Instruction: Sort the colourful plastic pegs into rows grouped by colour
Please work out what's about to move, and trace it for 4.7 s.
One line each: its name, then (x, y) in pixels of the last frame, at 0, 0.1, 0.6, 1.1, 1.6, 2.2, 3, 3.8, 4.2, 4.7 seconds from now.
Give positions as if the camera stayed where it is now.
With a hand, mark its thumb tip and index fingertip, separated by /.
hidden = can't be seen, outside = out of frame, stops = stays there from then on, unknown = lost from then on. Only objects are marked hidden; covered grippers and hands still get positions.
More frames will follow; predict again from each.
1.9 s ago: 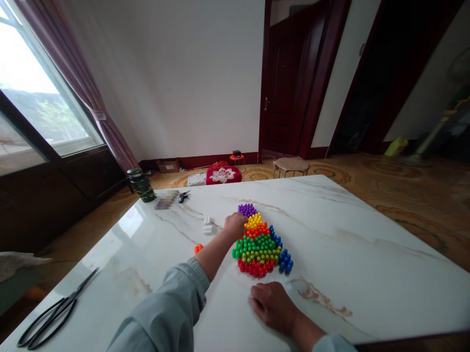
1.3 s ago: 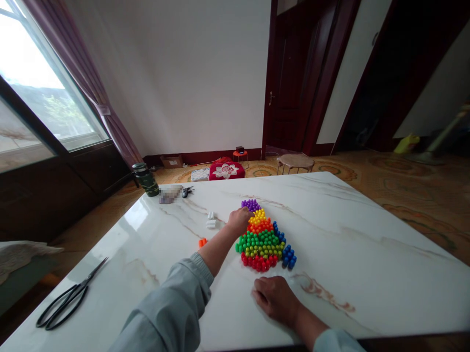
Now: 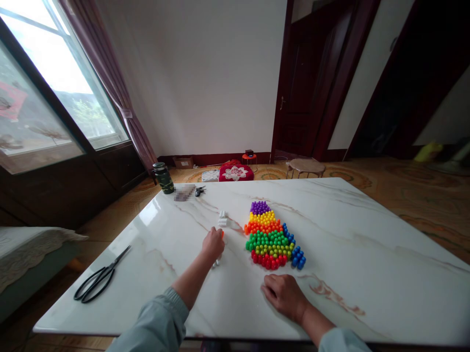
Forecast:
orange peg block: (220, 232) (224, 233) (241, 236) (245, 232) stops
white peg block: (222, 214) (222, 214) (222, 214) (222, 214) (222, 214) (217, 224) (207, 241) (254, 273) (288, 272) (284, 268)
white peg block: (222, 222) (222, 222) (222, 222) (222, 222) (222, 222) (215, 234) (202, 256) (241, 291) (233, 273) (234, 277)
left hand: (219, 239)/(222, 237) (219, 236)/(222, 235) (241, 241)/(243, 234) (244, 239)/(244, 230) (245, 238)/(244, 230) (230, 225)/(230, 215) (202, 244)/(202, 241) (242, 270)/(245, 271) (235, 269)/(236, 258) (230, 269)/(235, 257)
right hand: (265, 285)/(268, 292) (265, 285)/(268, 292) (265, 286)/(267, 292) (266, 286)/(268, 292) (265, 286)/(268, 293) (265, 286)/(269, 293) (265, 284)/(269, 292) (252, 274)/(253, 268) (291, 274)/(291, 268) (292, 272)/(290, 264)

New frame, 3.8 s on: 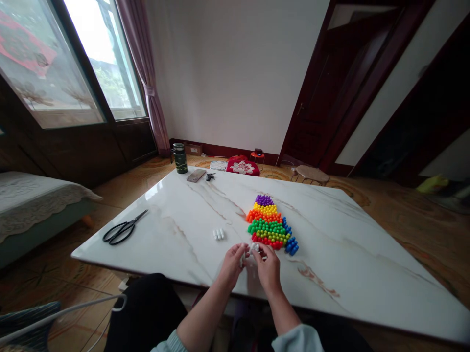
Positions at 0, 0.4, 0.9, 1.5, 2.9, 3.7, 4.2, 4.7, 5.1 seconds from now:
white peg block: (255, 248) (282, 254) (279, 250) stops
white peg block: (242, 259) (237, 245) (238, 248) (247, 252) (270, 251) stops
white peg block: (219, 235) (219, 235) (219, 235) (219, 235) (219, 235) (220, 235) (258, 250) (258, 246) (260, 246)
left hand: (246, 244)/(247, 246) (240, 242)/(240, 236) (235, 241)/(238, 235) (245, 245)/(247, 246) (264, 255)/(263, 257) (218, 240)/(222, 230) (255, 250)/(257, 253) (255, 248)/(253, 246) (251, 239)/(246, 229)
right hand: (254, 248)/(254, 245) (285, 256)/(285, 252) (286, 254)/(285, 248) (249, 257)/(247, 242) (273, 253)/(278, 258) (271, 253)/(274, 260) (274, 254)/(274, 257) (271, 255)/(271, 257) (278, 253)/(275, 255)

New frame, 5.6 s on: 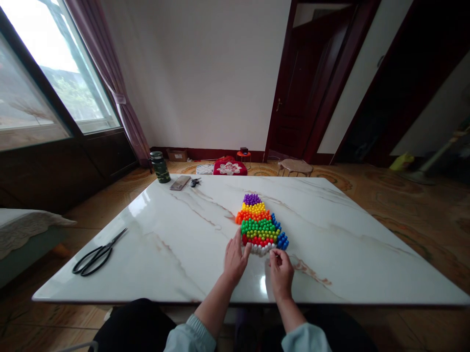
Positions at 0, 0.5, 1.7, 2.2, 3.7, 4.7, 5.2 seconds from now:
pile of colourful plastic pegs: (258, 225) (258, 225) (258, 225) (258, 225) (250, 224) (213, 215) (219, 217)
left hand: (248, 244)/(241, 229) (251, 248)/(241, 230) (221, 245)/(215, 233) unknown
right hand: (272, 251)/(271, 253) (270, 251)/(269, 253) (284, 238)/(289, 231) (277, 238)/(278, 230) (257, 238)/(259, 228) (206, 210)/(208, 199) (262, 212)/(265, 206)

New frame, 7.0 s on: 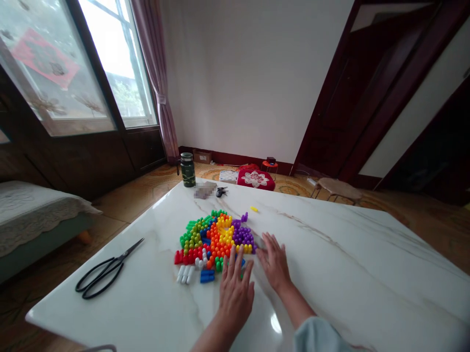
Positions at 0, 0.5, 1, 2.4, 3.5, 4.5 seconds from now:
pile of colourful plastic pegs: (218, 242) (216, 243) (210, 236) (218, 242) (245, 256) (257, 265)
left hand: (248, 283)/(254, 261) (257, 251)/(255, 240) (264, 219)/(260, 211) (202, 247)/(186, 237) (212, 227)/(204, 216) (245, 211)/(239, 201)
right hand: (259, 250)/(262, 235) (278, 267)/(281, 251) (278, 268)/(281, 252) (247, 236)/(251, 225) (277, 265)/(274, 249) (276, 263)/(275, 248)

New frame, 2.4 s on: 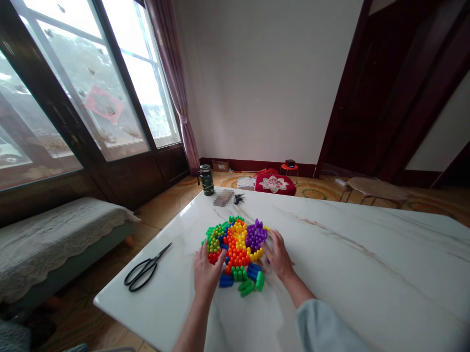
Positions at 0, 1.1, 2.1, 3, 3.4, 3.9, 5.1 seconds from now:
pile of colourful plastic pegs: (236, 248) (264, 264) (276, 273) (278, 282) (275, 267) (271, 265) (275, 279)
left hand: (222, 252)/(207, 242) (230, 233)/(222, 223) (261, 217)/(255, 207) (293, 310)/(278, 258) (281, 306)/(276, 269) (277, 264)/(265, 234) (270, 257)/(273, 247)
right hand: (264, 243)/(269, 231) (297, 274)/(295, 257) (296, 272)/(295, 256) (297, 270)/(296, 256) (281, 280)/(278, 261) (285, 229)/(288, 224) (276, 252)/(272, 242)

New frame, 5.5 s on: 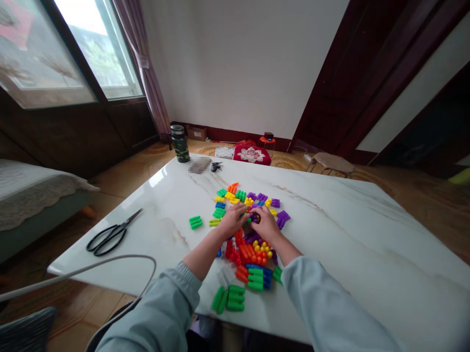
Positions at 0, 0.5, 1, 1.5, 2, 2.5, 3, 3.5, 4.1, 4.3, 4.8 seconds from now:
pile of colourful plastic pegs: (244, 240) (248, 230) (249, 227) (252, 231) (250, 232) (249, 234) (252, 235) (253, 233) (248, 236) stops
green peg block: (195, 222) (195, 222) (195, 222) (195, 222) (195, 222) (195, 221) (195, 220) (227, 203) hidden hidden hidden
left hand: (250, 213)/(254, 207) (244, 285)/(248, 255) (246, 255)/(254, 231) (240, 222)/(238, 205) (249, 219)/(254, 209) (217, 225)/(219, 217) (213, 230)/(206, 214) (235, 200)/(236, 198) (259, 203)/(258, 195) (258, 210)/(258, 196) (244, 304)/(236, 260)
right hand: (252, 221)/(248, 213) (253, 279)/(249, 252) (257, 251)/(252, 232) (272, 220)/(278, 205) (261, 226)/(262, 209) (259, 227)/(259, 213) (259, 227)/(259, 214) (259, 228)/(258, 215) (259, 227)/(258, 216) (261, 225)/(260, 216) (276, 260)/(289, 240)

